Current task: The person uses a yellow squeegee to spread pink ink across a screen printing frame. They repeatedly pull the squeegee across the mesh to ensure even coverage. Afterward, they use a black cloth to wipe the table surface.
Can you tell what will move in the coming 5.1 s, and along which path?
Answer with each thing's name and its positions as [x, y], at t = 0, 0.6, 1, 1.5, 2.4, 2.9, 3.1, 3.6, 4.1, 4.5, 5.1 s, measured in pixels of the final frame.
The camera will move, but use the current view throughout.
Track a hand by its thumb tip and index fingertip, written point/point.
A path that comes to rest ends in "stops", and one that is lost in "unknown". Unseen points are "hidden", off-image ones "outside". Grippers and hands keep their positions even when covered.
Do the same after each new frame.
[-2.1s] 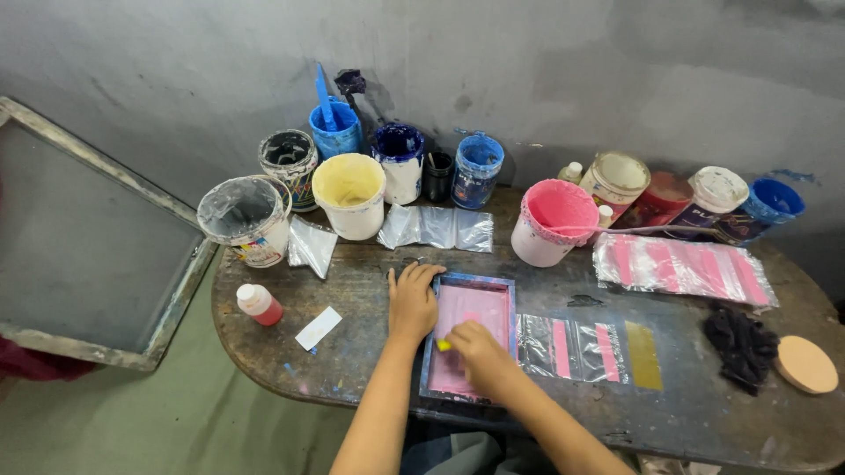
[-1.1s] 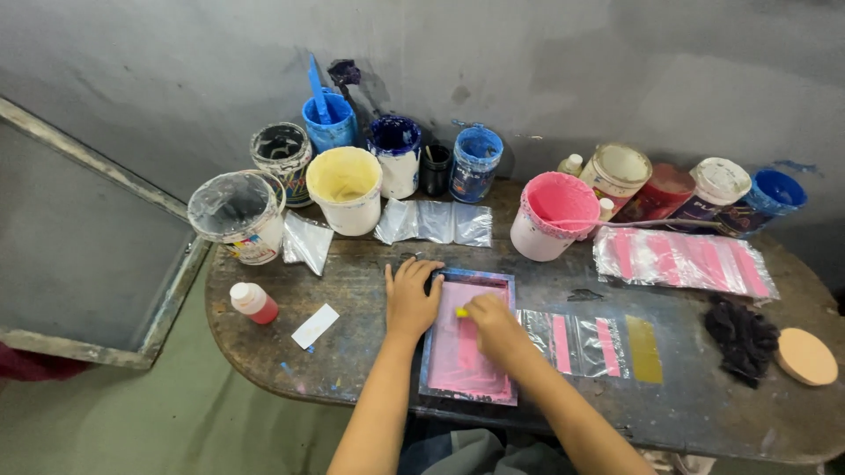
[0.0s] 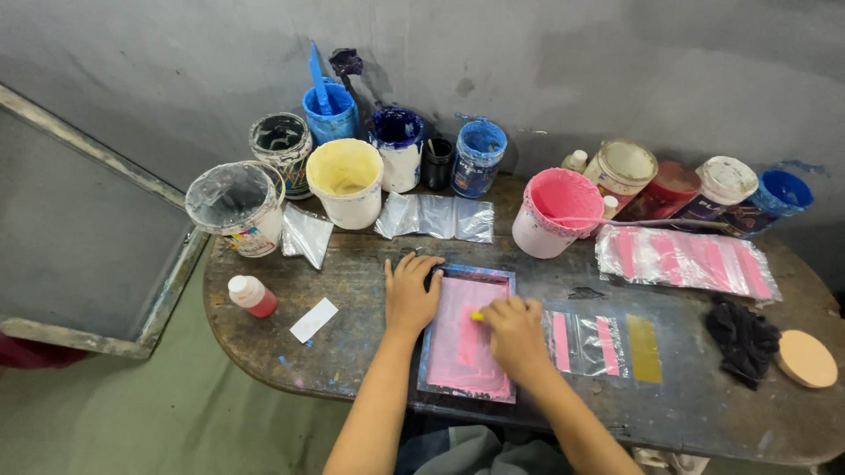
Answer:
yellow squeegee: [478, 315] [491, 311] [488, 295] [483, 367] [464, 301] [460, 376] [466, 370] [472, 309] [470, 343] [460, 296] [462, 358]
right hand: [492, 323]/[481, 318] [503, 320]/[494, 316] [499, 299]/[495, 298] [504, 384]/[490, 372] [471, 306]/[467, 300] [474, 379]/[463, 371] [477, 371]/[471, 368] [484, 318]/[475, 310] [494, 349]/[475, 348] [482, 308]/[461, 294] [486, 365]/[466, 357]

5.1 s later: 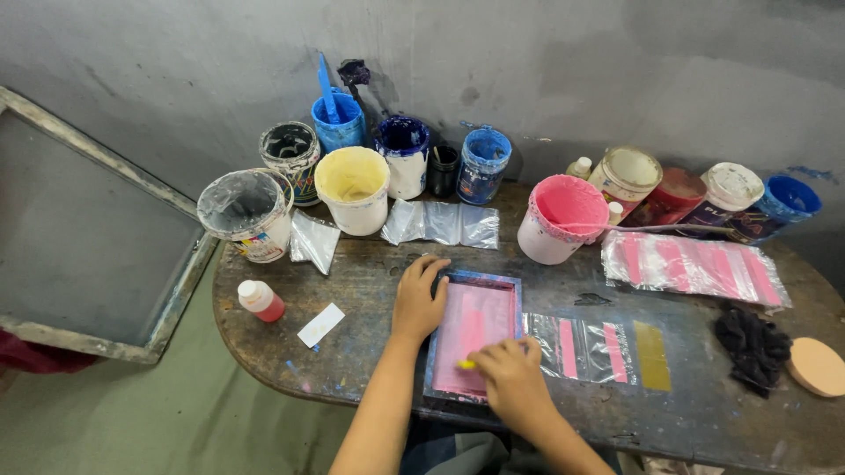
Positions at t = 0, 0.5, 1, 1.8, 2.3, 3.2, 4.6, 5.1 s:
yellow squeegee: [467, 364] [470, 312] [467, 342] [482, 302] [405, 265] stops
small blue screen printing frame: [473, 336] [474, 338] [475, 350] [476, 351] [474, 349] [464, 345] [390, 320] [385, 323]
clear plastic strip with pink stripes: [558, 348] [558, 348] [558, 348] [558, 348] [558, 348] [556, 353] [538, 353] [538, 354]
left hand: [443, 280]/[448, 263] [417, 259]/[431, 262] [444, 290]/[451, 280] [432, 323]/[433, 308] [441, 354]/[428, 330] [434, 347]/[426, 326] [361, 326]/[359, 305] [355, 324]/[351, 303]
right hand: [492, 371]/[472, 363] [483, 317]/[473, 310] [487, 345]/[470, 337] [488, 297]/[485, 295] [562, 311]/[556, 295] [632, 369]/[619, 361] [635, 368]/[627, 361] [642, 368]/[633, 361]

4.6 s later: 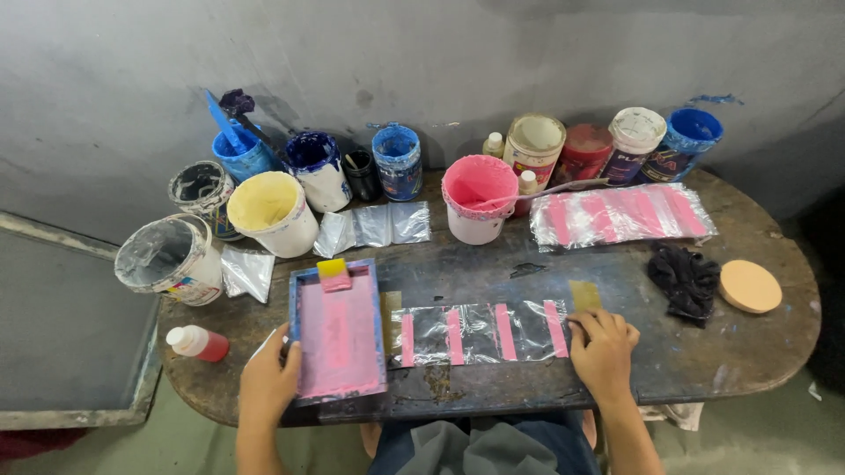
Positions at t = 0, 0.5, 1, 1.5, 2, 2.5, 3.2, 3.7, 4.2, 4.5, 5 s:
clear plastic strip with pink stripes: [479, 332] [480, 333] [482, 333] [480, 333] [481, 329] [577, 303] [629, 218] stops
black cloth: [683, 281] [683, 281] [683, 281] [683, 281] [683, 281] [683, 281] [683, 281] [686, 271] [554, 329] [490, 319] [422, 346]
left hand: [294, 346]/[294, 325] [292, 345]/[289, 325] [296, 333]/[282, 314] [390, 313]/[391, 303] [393, 310]/[391, 308] [481, 289]/[488, 288] [561, 219]/[568, 205] [443, 312]/[448, 304] [408, 321]/[415, 310] [373, 326]/[400, 306] [352, 332]/[393, 306]
right hand: [576, 326]/[568, 321] [581, 325]/[572, 320] [581, 324]/[572, 319] [571, 302]/[565, 294] [564, 303]/[561, 302] [687, 280]/[683, 276] [724, 216]/[724, 207] [693, 293]/[691, 268] [573, 348]/[565, 328] [498, 341]/[495, 319] [423, 368]/[421, 348]

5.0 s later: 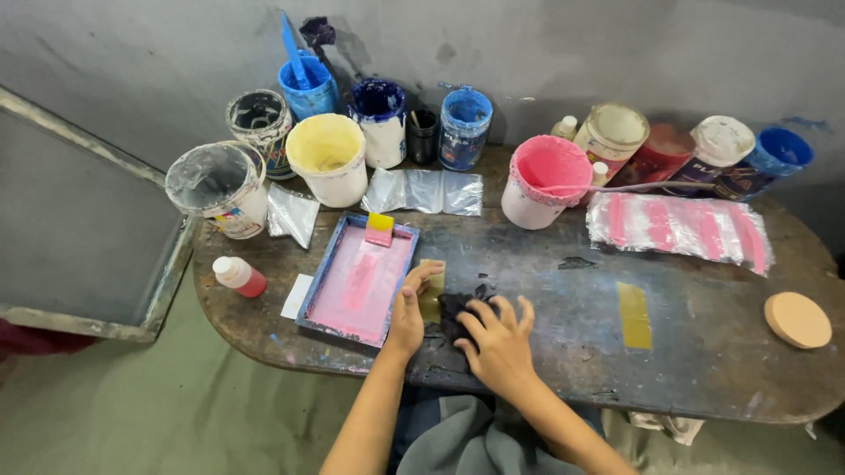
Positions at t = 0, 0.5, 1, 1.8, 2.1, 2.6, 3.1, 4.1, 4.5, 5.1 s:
black cloth: [463, 317] [454, 291] [513, 309] [487, 304] [482, 308] [596, 307] [585, 327] [524, 286] [485, 319] [507, 320]
left hand: [405, 290]/[443, 272] [401, 283]/[442, 268] [437, 281]/[451, 269] [439, 246]/[459, 243] [431, 242]/[443, 230] [438, 243]/[447, 230] [451, 256]/[463, 250] [440, 242]/[455, 231] [435, 244]/[454, 232] [430, 247]/[452, 234]
right hand: [459, 338]/[462, 318] [446, 304]/[445, 299] [520, 332]/[508, 325] [473, 320]/[460, 309] [462, 340]/[447, 330] [590, 340]/[578, 320] [553, 353]/[538, 332] [499, 294]/[485, 285] [470, 348]/[450, 338] [511, 353]/[489, 336]

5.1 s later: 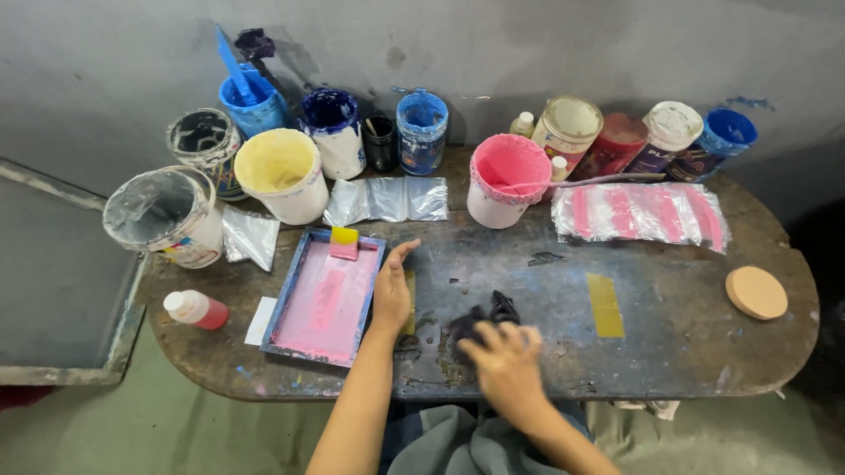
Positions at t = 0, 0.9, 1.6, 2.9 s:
black cloth: [478, 327] [480, 330] [575, 288] [699, 303]
right hand: [486, 358]/[463, 343] [469, 372]/[445, 358] [583, 321]/[564, 304] [473, 286]/[468, 281]

